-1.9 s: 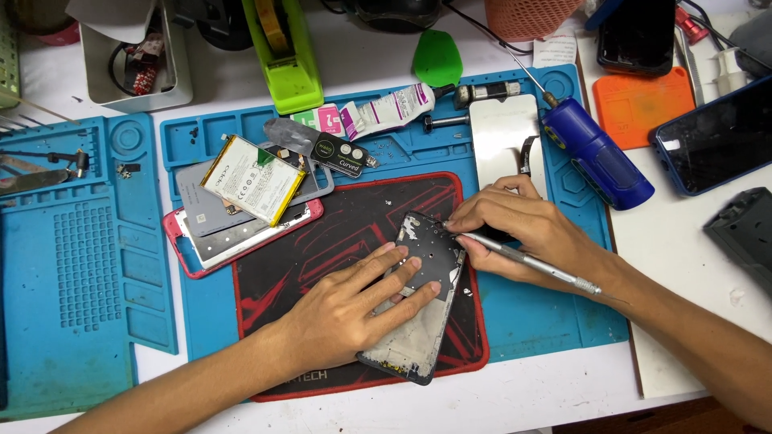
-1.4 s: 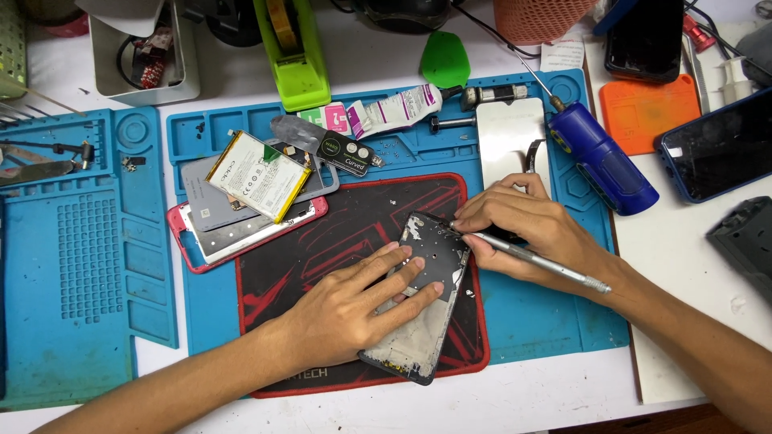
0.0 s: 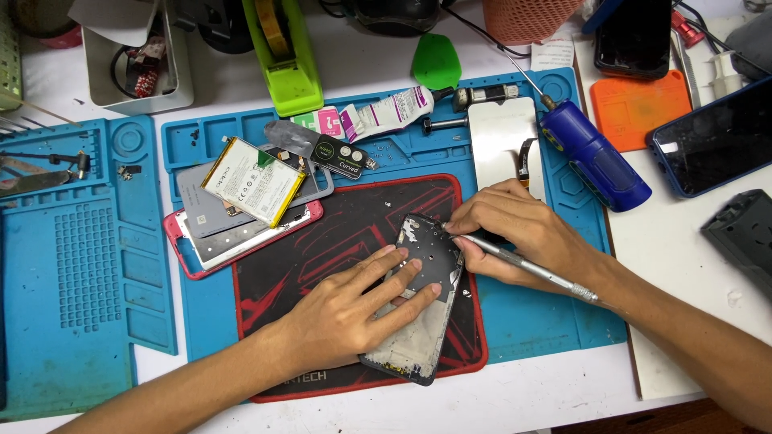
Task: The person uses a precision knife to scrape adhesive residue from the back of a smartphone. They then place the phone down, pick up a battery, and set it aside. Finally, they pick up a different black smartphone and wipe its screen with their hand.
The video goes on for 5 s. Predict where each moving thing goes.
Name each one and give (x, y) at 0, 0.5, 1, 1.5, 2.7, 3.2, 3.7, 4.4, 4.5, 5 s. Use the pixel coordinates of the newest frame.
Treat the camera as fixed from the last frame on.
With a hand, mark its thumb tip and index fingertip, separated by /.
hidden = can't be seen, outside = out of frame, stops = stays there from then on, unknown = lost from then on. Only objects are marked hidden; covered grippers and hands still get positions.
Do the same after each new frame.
black and grey phone frame: (416, 299) (421, 321) (423, 300) (423, 290) (418, 282) (418, 283) (408, 274) (388, 256) (386, 256) (381, 252)
silver precision knife: (523, 264) (524, 267) (523, 264) (535, 255) (547, 268) (551, 260) (549, 260) (556, 233) (556, 229) (555, 224)
left hand: (406, 300)/(435, 288) (413, 310)/(438, 298) (406, 298)/(433, 289) (401, 345)/(426, 281) (374, 342)/(433, 275) (382, 351)/(437, 274) (405, 337)/(434, 270) (369, 300)/(415, 260) (370, 290)/(411, 258) (371, 258)/(410, 242)
right hand: (454, 244)/(458, 238) (458, 247)/(461, 239) (458, 246)/(459, 233) (470, 234)/(470, 218) (477, 233)/(480, 231) (475, 230)/(481, 227) (473, 233)/(482, 230) (482, 232)/(478, 226) (483, 229)/(476, 224) (480, 231)/(466, 222)

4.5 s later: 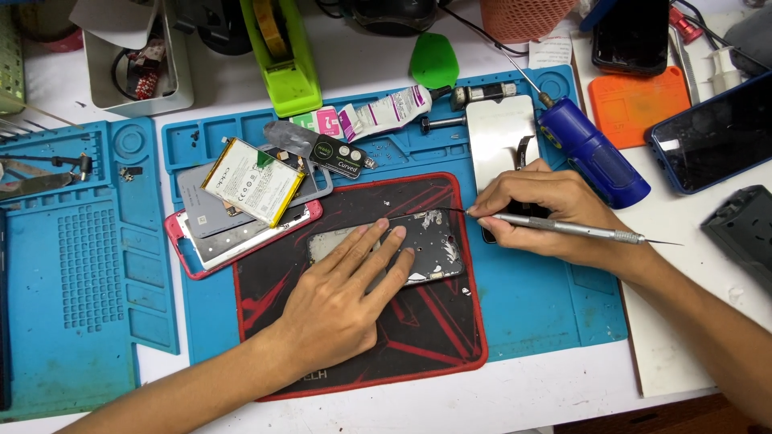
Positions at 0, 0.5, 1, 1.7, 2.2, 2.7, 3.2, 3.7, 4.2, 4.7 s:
black and grey phone frame: (386, 253) (381, 249) (379, 248) (390, 267) (393, 271) (393, 272) (391, 273) (390, 268) (390, 257) (389, 259)
silver precision knife: (555, 225) (554, 220) (566, 226) (515, 298) (514, 298) (514, 299) (510, 293) (521, 274) (554, 242) (564, 234)
left hand: (370, 287)/(410, 255) (370, 255)/(409, 239) (374, 263)/(409, 242) (407, 297)/(420, 259) (407, 318)/(428, 262) (406, 318)/(429, 262) (409, 318)/(428, 266) (394, 310)/(424, 263) (385, 299)/(423, 263) (376, 297)/(420, 268)
right hand: (482, 226)/(475, 221) (479, 228)/(465, 219) (486, 214)/(481, 213) (463, 249)/(471, 253) (461, 247)/(469, 251) (461, 247)/(470, 253) (455, 244)/(469, 249) (456, 239)/(462, 241) (478, 232)/(475, 226) (482, 228)/(486, 219)

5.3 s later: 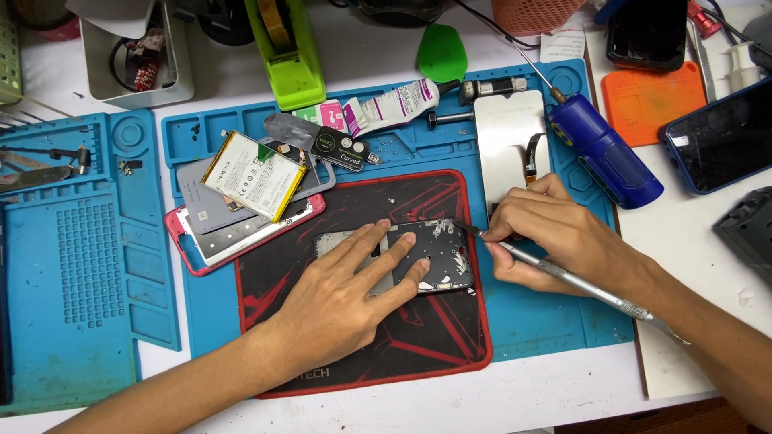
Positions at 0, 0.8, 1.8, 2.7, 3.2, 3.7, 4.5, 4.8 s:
silver precision knife: (567, 277) (570, 270) (569, 246) (565, 284) (562, 302) (562, 301) (564, 258) (567, 248)
left hand: (381, 297)/(424, 269) (381, 292)/(423, 267) (385, 285)/(420, 272) (407, 296)/(424, 263) (406, 298)/(425, 263) (406, 304)/(426, 263) (371, 270)/(412, 253) (371, 269)/(412, 256)
right hand: (488, 244)/(500, 246) (490, 246)/(498, 248) (491, 231)/(483, 216) (475, 253)/(482, 243) (480, 255)/(488, 254) (473, 257)/(483, 253) (483, 247)/(476, 236) (481, 244)/(476, 235)

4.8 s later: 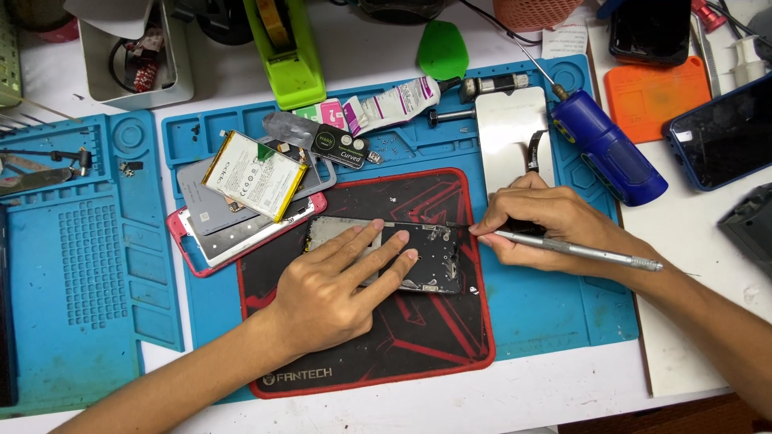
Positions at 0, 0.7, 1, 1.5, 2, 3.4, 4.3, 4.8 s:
silver precision knife: (569, 247) (583, 235) (581, 241) (567, 230) (580, 231) (580, 232) (578, 236) (558, 296)
left hand: (373, 269)/(413, 256) (385, 268)/(413, 257) (391, 270)/(413, 258) (371, 271)/(413, 258) (390, 271)/(414, 259) stops
right hand: (483, 244)/(478, 234) (489, 236)/(485, 232) (488, 237)/(485, 235) (477, 237)/(475, 232) (483, 236)/(484, 234) (484, 241)/(490, 240) (483, 240)/(486, 242) (481, 263)/(489, 261)

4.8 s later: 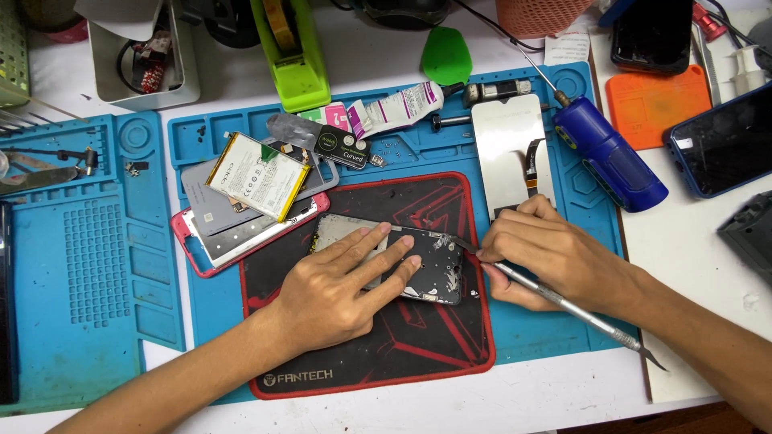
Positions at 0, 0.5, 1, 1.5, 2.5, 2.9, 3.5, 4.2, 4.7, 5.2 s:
silver precision knife: (558, 300) (560, 300) (558, 294) (562, 293) (573, 268) (574, 268) (573, 264) (576, 258) (578, 257) (565, 258)
right hand: (482, 267)/(490, 265) (483, 261)/(497, 270) (477, 266)/(496, 273) (479, 265)/(496, 271) (494, 255)/(493, 248) (495, 252)/(492, 247) (492, 251)/(485, 246) (491, 251)/(490, 248) (493, 251)/(493, 247) (484, 247)/(476, 241)

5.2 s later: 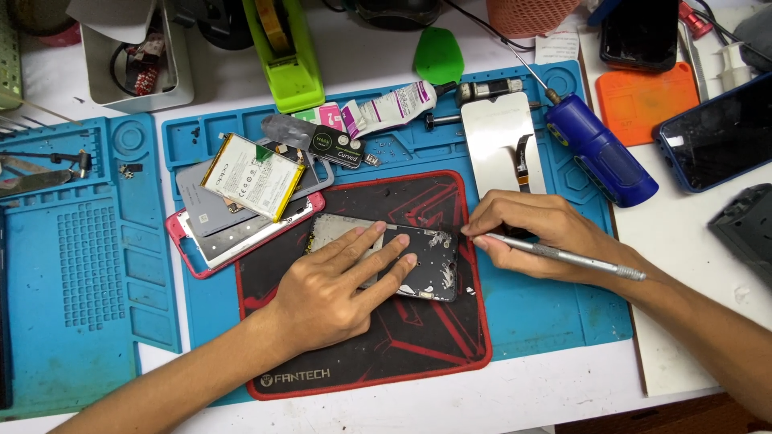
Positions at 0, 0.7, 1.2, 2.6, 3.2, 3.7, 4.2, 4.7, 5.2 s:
black and grey phone frame: (381, 257) (387, 266) (389, 273) (393, 243) (376, 230) (397, 230) stops
silver precision knife: (557, 253) (500, 266) (498, 281) (538, 305) (495, 273) (486, 281) stops
silver-backed phone display panel with flex cable: (503, 162) (503, 162) (503, 162) (503, 162) (503, 162) (503, 162) (504, 170) (524, 139) (420, 204)
left hand: (385, 273)/(413, 261) (410, 307)/(429, 268) (410, 310)/(430, 274) (407, 279)/(406, 225) (397, 269)/(373, 204) (373, 242)/(380, 198) (373, 245)/(373, 213) (373, 243)/(369, 212) (380, 246)/(378, 204)
right hand: (477, 244)/(469, 238) (454, 227)/(457, 226) (455, 228)/(463, 231) (466, 232)/(474, 210) (487, 231)/(456, 213) (509, 222)/(565, 156) (484, 233)/(547, 136) (546, 170)/(536, 139) (448, 254)/(447, 192)

